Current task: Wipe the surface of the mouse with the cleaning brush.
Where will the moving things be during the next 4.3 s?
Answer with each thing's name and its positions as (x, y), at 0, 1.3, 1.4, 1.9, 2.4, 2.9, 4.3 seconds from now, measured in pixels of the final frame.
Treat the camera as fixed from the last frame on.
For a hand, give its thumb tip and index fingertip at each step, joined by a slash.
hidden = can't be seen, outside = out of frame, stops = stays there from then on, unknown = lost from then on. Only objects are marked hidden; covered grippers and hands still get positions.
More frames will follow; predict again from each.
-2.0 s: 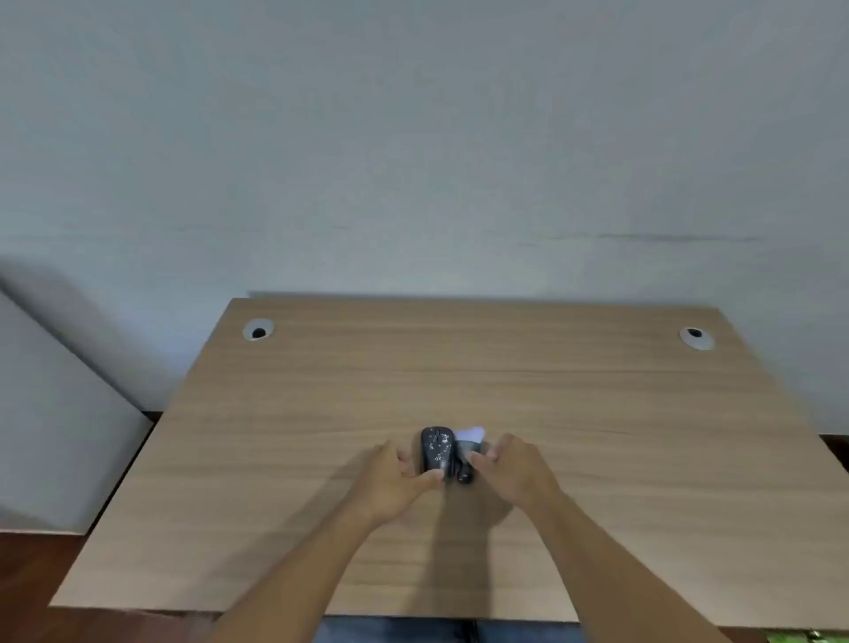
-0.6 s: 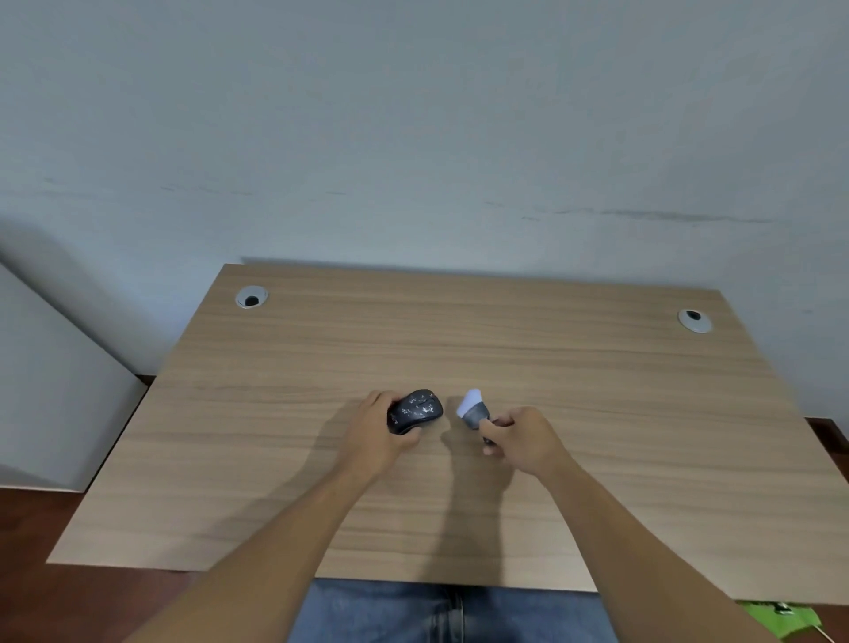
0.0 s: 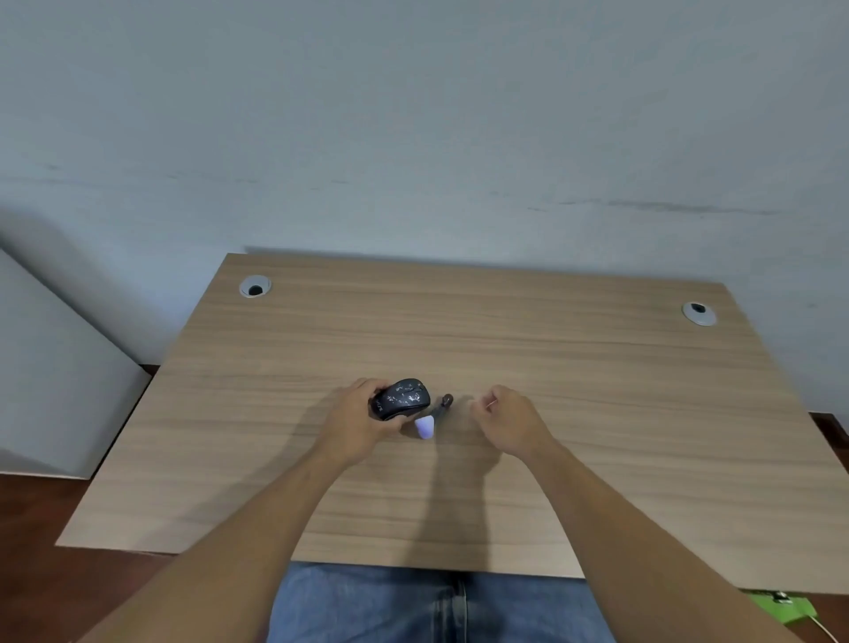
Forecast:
black computer mouse: (401, 398) (381, 388) (386, 392) (404, 399) (410, 398) (408, 392) (399, 398)
gray cleaning brush with white bristles: (435, 414) (449, 388) (453, 378) (438, 378) (436, 384) (430, 376) (440, 380)
left hand: (408, 420)/(395, 391) (380, 414)/(377, 378) (384, 416)/(382, 379) (403, 418)/(408, 375) (413, 417)/(414, 378) (414, 412)/(411, 379) (403, 412)/(391, 388)
right hand: (475, 404)/(483, 412) (460, 382)/(467, 393) (464, 370)/(471, 382) (442, 364)/(455, 375) (440, 370)/(456, 381) (433, 360)/(450, 374) (449, 363)/(459, 380)

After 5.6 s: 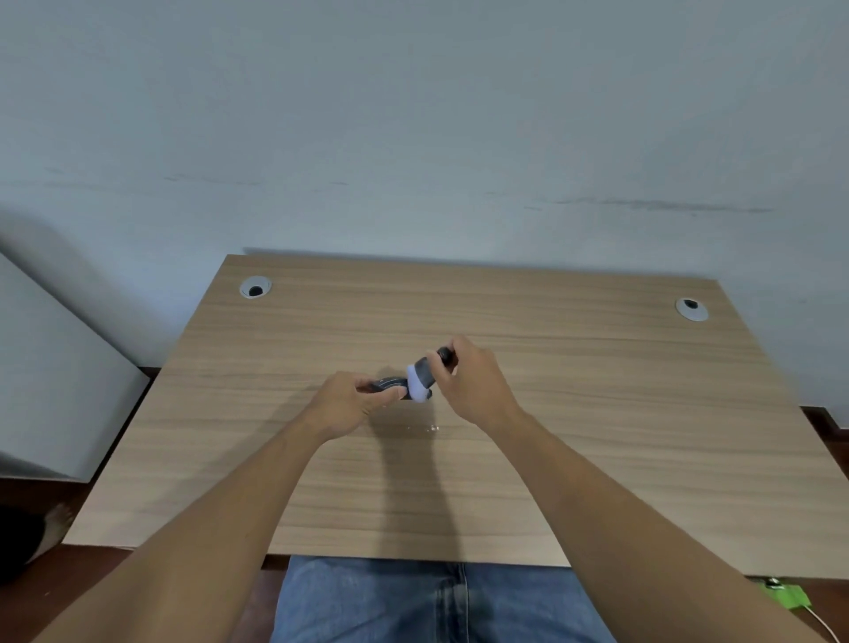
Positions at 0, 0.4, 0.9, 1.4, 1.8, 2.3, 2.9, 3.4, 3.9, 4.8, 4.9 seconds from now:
black computer mouse: (395, 388) (398, 394) (408, 393) (404, 386) (409, 386) (406, 389) (412, 387) (409, 381) (412, 381) (408, 389) (406, 388)
gray cleaning brush with white bristles: (428, 370) (427, 365) (438, 369) (451, 373) (435, 367) (441, 366) (458, 384) (452, 365) (444, 351) (450, 361) (443, 357)
left hand: (402, 388)/(397, 396) (398, 415)/(391, 387) (403, 416)/(404, 378) (399, 414)/(399, 376) (411, 395)/(406, 369) (401, 408)/(401, 375) (403, 406)/(403, 379) (405, 391)/(402, 368) (412, 405)/(392, 378) (401, 415)/(398, 384) (405, 412)/(400, 381)
right hand: (436, 354)/(446, 366) (435, 348)/(446, 365) (443, 350)/(456, 367) (458, 356)/(473, 373) (446, 350)/(463, 374) (451, 350)/(465, 369) (463, 367)/(478, 383) (464, 344)/(477, 371) (448, 337)/(460, 351) (459, 346)/(468, 362) (457, 340)/(464, 358)

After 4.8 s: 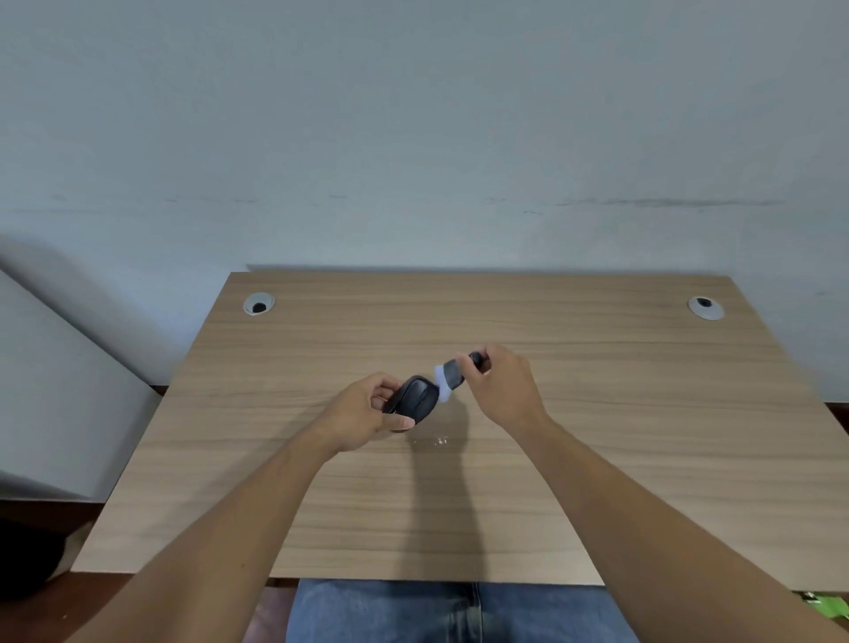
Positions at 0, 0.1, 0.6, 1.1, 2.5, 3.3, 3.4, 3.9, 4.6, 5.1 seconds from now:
black computer mouse: (413, 402) (411, 401) (407, 391) (400, 391) (407, 373) (408, 367) (408, 373) (406, 377) (410, 385) (411, 388)
gray cleaning brush with white bristles: (455, 373) (447, 368) (447, 389) (452, 390) (444, 370) (435, 366) (449, 378) (437, 358) (445, 368) (447, 375)
left hand: (407, 429)/(403, 397) (410, 426)/(404, 394) (413, 419)/(402, 388) (416, 413)/(402, 371) (418, 358)/(419, 365) (408, 367)/(411, 353) (404, 369)/(406, 356) (404, 369)/(397, 359) (408, 382)/(405, 359) (415, 376)/(396, 373)
right hand: (463, 356)/(473, 372) (460, 351)/(469, 369) (458, 374)/(479, 403) (463, 373)/(482, 397) (455, 354)/(463, 382) (448, 347)/(462, 369) (456, 358)/(469, 375) (451, 345)/(460, 370) (451, 353)/(461, 370) (457, 357)/(463, 375)

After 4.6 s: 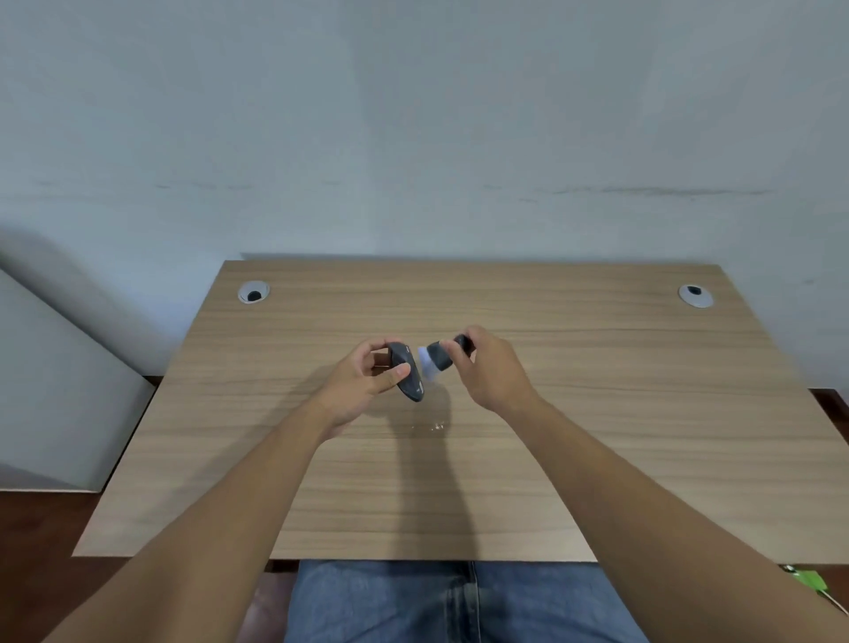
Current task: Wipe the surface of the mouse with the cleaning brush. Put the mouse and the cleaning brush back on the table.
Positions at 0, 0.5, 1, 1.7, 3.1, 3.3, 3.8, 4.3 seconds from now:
black computer mouse: (407, 371) (408, 374) (389, 379) (399, 373) (395, 388) (394, 407) (388, 408) (397, 404)
gray cleaning brush with white bristles: (442, 354) (444, 361) (417, 360) (428, 357) (473, 376) (468, 381) (469, 383) (455, 394)
left hand: (406, 368)/(402, 345) (413, 362)/(393, 360) (396, 360)/(400, 372) (400, 355)/(411, 370) (388, 364)/(394, 379) (389, 372)/(390, 394) (405, 385)/(394, 387) (405, 424)/(394, 385)
right hand: (448, 340)/(458, 356) (453, 343)/(460, 361) (430, 345)/(440, 363) (439, 339)/(449, 361) (491, 367)/(492, 393) (486, 372)/(485, 401) (488, 378)/(486, 405) (464, 402)/(465, 420)

